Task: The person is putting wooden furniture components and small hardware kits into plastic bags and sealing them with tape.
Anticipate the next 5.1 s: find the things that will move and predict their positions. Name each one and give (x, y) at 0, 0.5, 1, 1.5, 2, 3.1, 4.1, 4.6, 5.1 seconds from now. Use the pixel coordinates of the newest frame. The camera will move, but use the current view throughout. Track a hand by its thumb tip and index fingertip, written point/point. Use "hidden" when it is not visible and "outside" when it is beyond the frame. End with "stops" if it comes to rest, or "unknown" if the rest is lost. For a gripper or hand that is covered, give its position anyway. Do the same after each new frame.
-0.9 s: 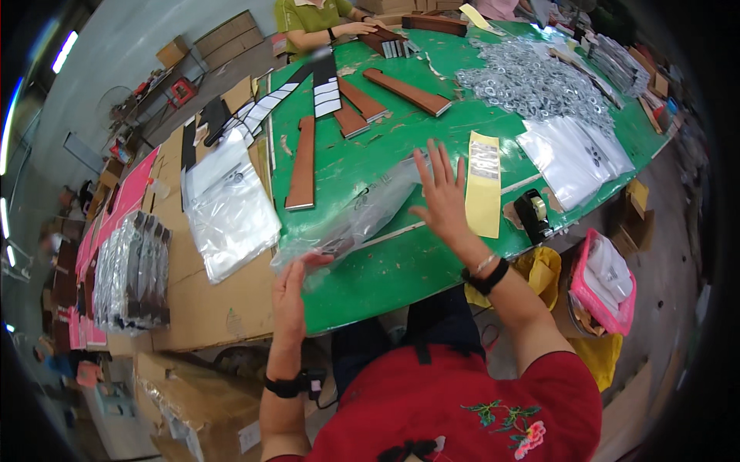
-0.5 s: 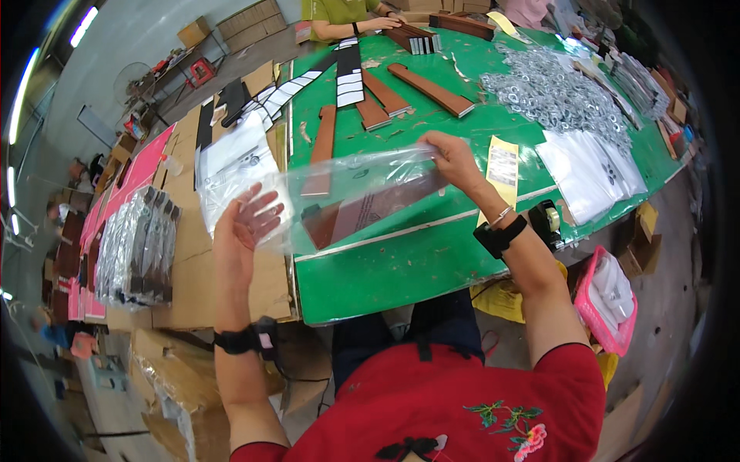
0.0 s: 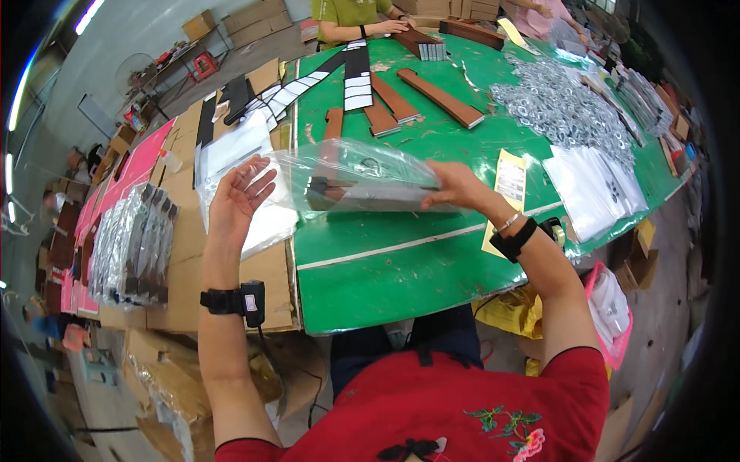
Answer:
clear plastic bag with brown wooden legs: (365, 185) (383, 215) (393, 228) (393, 228) (393, 228) (393, 227) (389, 229) (395, 223) (395, 223)
small metal hardware kit: hidden hidden (523, 120) (529, 119) (341, 329) hidden hidden hidden hidden
left hand: (232, 169)/(257, 159) (287, 294)/(300, 295) (253, 314)/(257, 314) (248, 285)/(254, 282) (341, 332)/(348, 309) (320, 276)/(325, 259) (285, 285)/(283, 275) (298, 249)/(294, 251) (291, 252)/(293, 252)
right hand: (422, 199)/(420, 176) (416, 213)/(409, 209) (517, 133)/(520, 114) (521, 118)/(523, 118) (357, 324)/(338, 314) (284, 275)/(278, 273) (402, 244)/(395, 232) (332, 245)/(322, 221) (329, 248)/(318, 226)

